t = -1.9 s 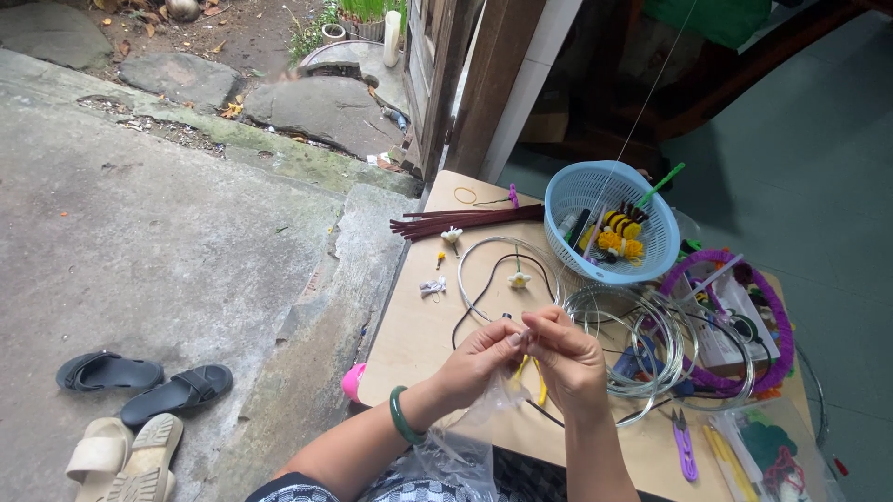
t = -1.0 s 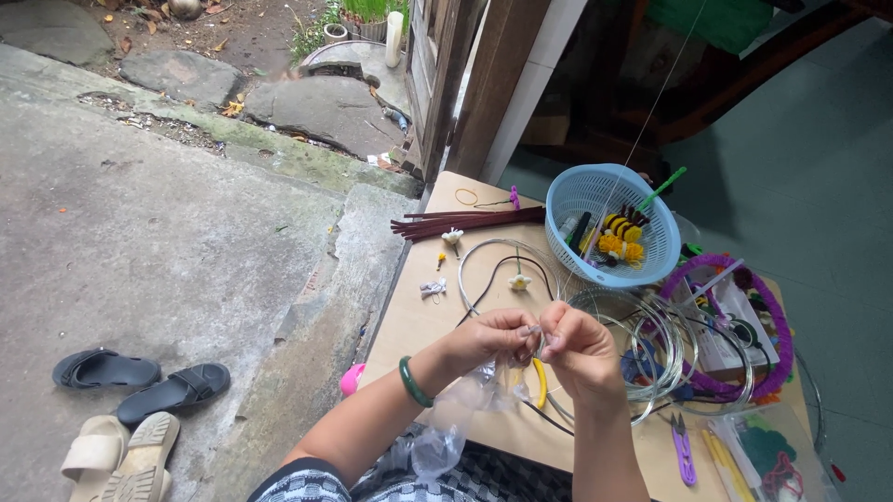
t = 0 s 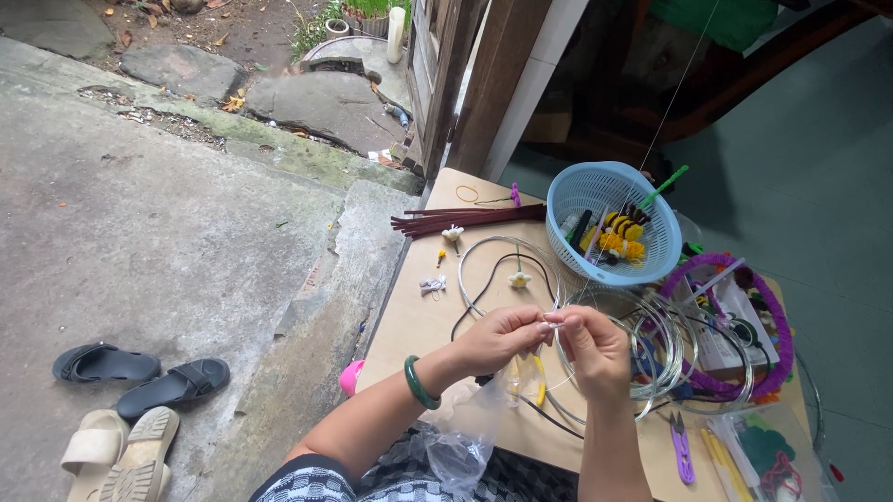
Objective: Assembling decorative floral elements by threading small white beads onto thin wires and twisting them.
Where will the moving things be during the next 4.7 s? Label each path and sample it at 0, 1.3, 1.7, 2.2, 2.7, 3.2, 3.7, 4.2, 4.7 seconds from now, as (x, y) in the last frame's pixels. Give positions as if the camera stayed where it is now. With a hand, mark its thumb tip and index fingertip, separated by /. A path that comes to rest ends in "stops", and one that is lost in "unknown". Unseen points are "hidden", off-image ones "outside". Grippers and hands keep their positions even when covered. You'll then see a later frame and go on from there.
clear plastic bag: (463, 430) (455, 433) (451, 452) (450, 450) (459, 442) (461, 436) stops
left hand: (548, 325)/(550, 337) (516, 324)/(520, 340) (545, 394)/(538, 408) (547, 408)/(536, 422) (533, 384)/(525, 399) (537, 370)/(541, 379) (556, 343)/(562, 354) (535, 334)/(537, 345) (525, 349)/(529, 358)
right hand: (573, 320)/(549, 319) (557, 349)/(559, 341) (571, 342)/(585, 367) (545, 366)/(570, 372) (623, 375)/(609, 385) (589, 364)/(593, 358) (571, 325)/(581, 331) (560, 352)/(582, 343) (566, 369)/(562, 356)

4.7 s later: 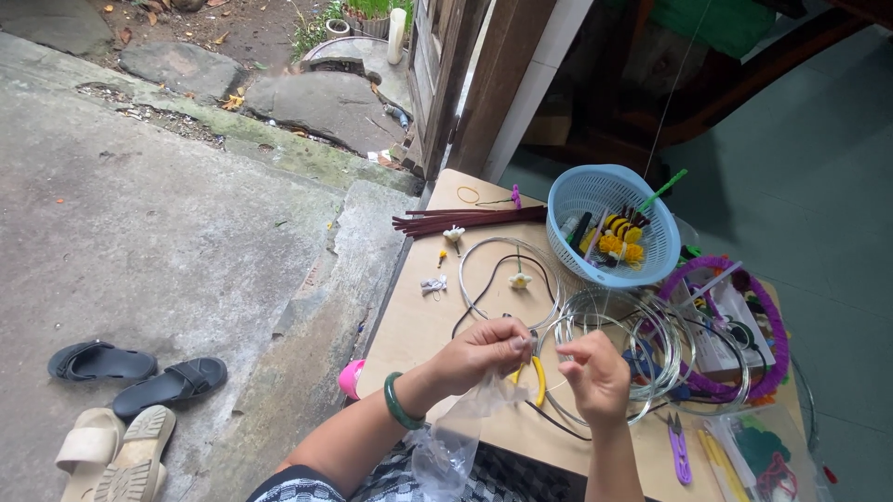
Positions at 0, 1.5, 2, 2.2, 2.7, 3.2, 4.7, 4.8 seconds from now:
clear plastic bag: (460, 430) (486, 460) (509, 436) (501, 460) (508, 457) (499, 437) (471, 418) (472, 419)
purple thread snips: (678, 449) (678, 449) (678, 449) (678, 449) (678, 449) (679, 446) (486, 329) (487, 330)
left hand: (524, 347)/(528, 357) (520, 323)/(523, 317) (532, 336)/(539, 342) (553, 367)/(552, 370) (548, 394)/(546, 396) (534, 365)/(544, 379) (471, 320)/(478, 329) (475, 324)/(482, 332)
right hand: (565, 367)/(561, 355) (503, 391)/(530, 408) (562, 373)/(575, 338) (562, 365)/(556, 365) (585, 383)/(585, 406) (666, 448)/(691, 443) (490, 338)/(479, 338) (491, 338)/(480, 340)

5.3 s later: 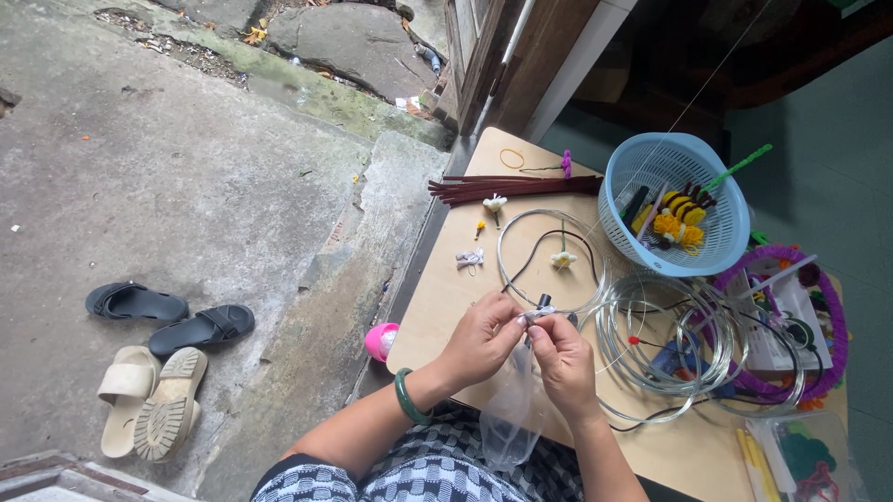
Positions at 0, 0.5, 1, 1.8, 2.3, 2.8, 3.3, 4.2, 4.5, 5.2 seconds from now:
clear plastic bag: (512, 411) (516, 428) (518, 425) (504, 423) (513, 421) (517, 421) (512, 429) (561, 416) (535, 405) (494, 401)
purple thread snips: (530, 335) (533, 351) (535, 351) (532, 362) (549, 375) (552, 380) (544, 401) (638, 411) (694, 443) (707, 442)
small tied white plastic tuft: hidden hidden hidden (516, 335) (466, 280) (473, 289) stops
left hand: (523, 319)/(522, 328) (523, 336)/(549, 331) (531, 343)/(558, 338) (518, 336)/(514, 283) (467, 286)/(468, 272) (438, 273)/(458, 259) (527, 304)/(544, 307) (601, 397)/(605, 350) (578, 366)/(576, 369) (525, 380)/(526, 384)
right hand: (534, 329)/(529, 332) (536, 341)/(531, 351) (538, 347)/(525, 334) (496, 365)/(502, 342) (518, 372)/(520, 380) (522, 375)/(521, 382) (515, 388)/(515, 396) (610, 397)/(605, 393) (686, 435)/(682, 423) (687, 430)/(715, 435)

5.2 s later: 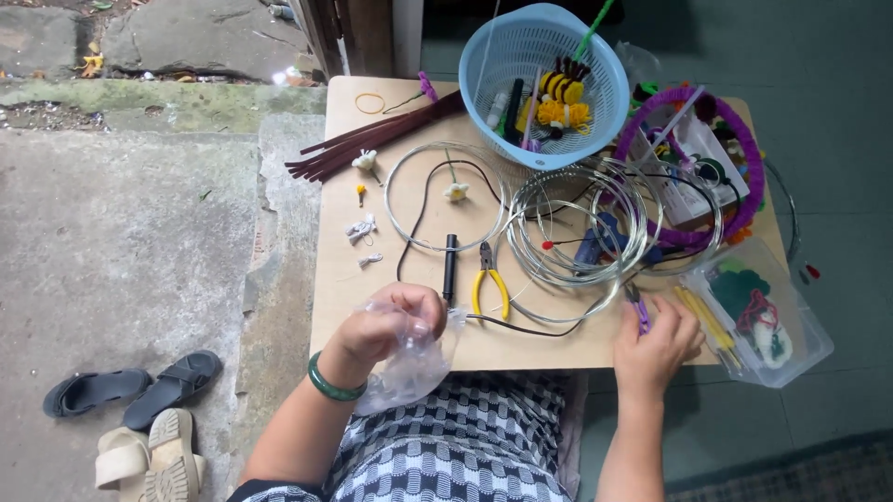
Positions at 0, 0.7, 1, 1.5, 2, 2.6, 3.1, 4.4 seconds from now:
clear plastic bag: (407, 363) (438, 380) (411, 370) (371, 342) (439, 370) (471, 379) (558, 391) (530, 408)
left hand: (430, 331)/(437, 332) (486, 384)/(485, 383) (454, 404)/(453, 397) (408, 323)/(394, 339) (444, 302)/(434, 323) (451, 335)/(456, 332) (389, 274)/(373, 237) (332, 288)/(324, 286)
right hand: (622, 306)/(647, 301) (596, 310)/(589, 306) (631, 334)/(631, 326) (572, 349)/(629, 322) (489, 297)/(474, 298) (510, 318)/(508, 317) (617, 351)/(616, 361) (564, 351)/(559, 356)

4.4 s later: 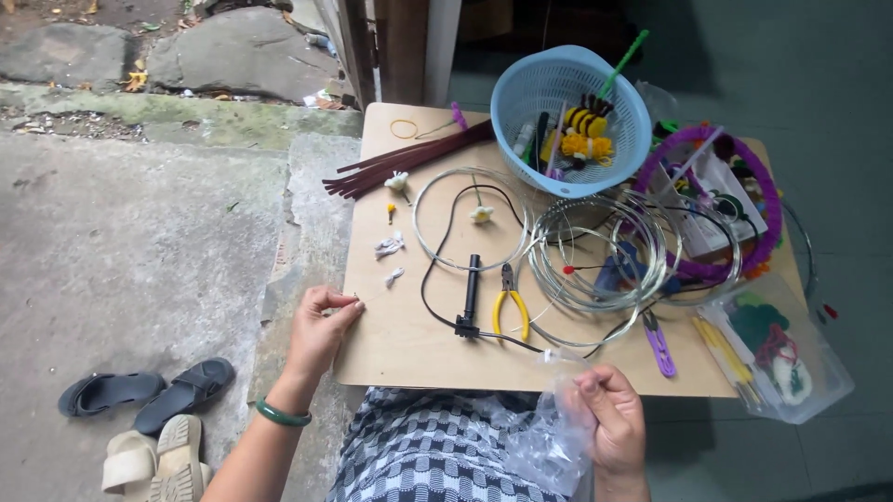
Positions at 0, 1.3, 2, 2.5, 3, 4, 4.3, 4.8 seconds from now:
clear plastic bag: (551, 435) (639, 444) (543, 417) (557, 412) (582, 419) (559, 417) (556, 433) (549, 409)
left hand: (359, 306)/(352, 304) (401, 322)/(403, 303) (534, 392)/(521, 370) (554, 384)/(522, 372) (579, 358)/(575, 360) (553, 375)/(534, 364) (568, 379)/(552, 369) (516, 297)/(530, 287)
right hand: (587, 380)/(581, 384) (674, 403)/(675, 395) (571, 348)/(551, 366) (625, 360)/(601, 323) (624, 381)/(596, 372) (640, 417)/(624, 409) (570, 381)/(574, 354) (563, 330)/(564, 337)

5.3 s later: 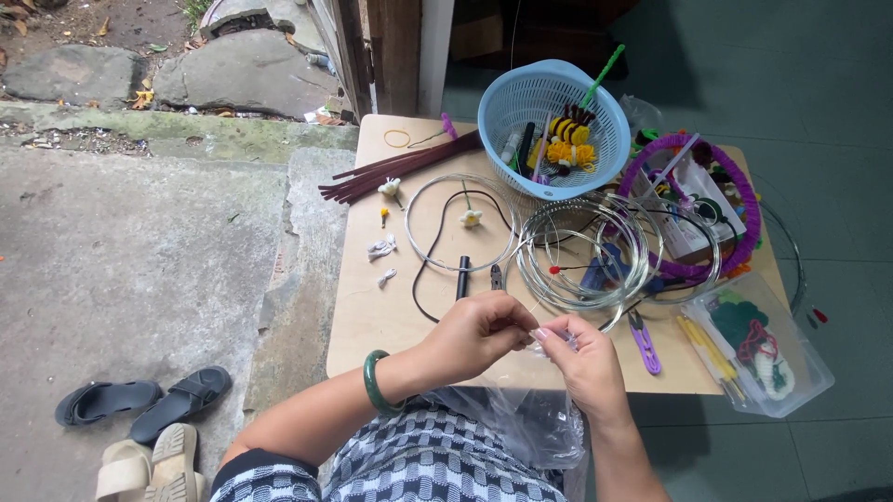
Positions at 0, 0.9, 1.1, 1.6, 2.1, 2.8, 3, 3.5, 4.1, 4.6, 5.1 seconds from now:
clear plastic bag: (530, 411) (514, 420) (511, 419) (507, 417) (517, 410) (506, 419) (503, 418) (504, 413) (496, 415) (506, 411) (503, 402)
left hand: (526, 335)/(533, 331) (520, 335)/(532, 304) (525, 341)/(537, 305) (524, 343)/(518, 337) (519, 345)/(520, 352) (513, 351)/(511, 357) (533, 364)/(526, 337) (527, 335)/(516, 338) (531, 342)/(523, 352) (541, 343)/(539, 348) (519, 341)/(515, 345)
right hand: (538, 332)/(538, 336) (538, 339)/(534, 337) (536, 339)/(533, 339) (540, 343)/(538, 337) (570, 370)/(569, 350) (543, 348)/(539, 346) (542, 347)/(536, 344) (534, 347)/(545, 322) (543, 369)/(541, 351) (548, 344)/(561, 345) (533, 342)/(542, 342)

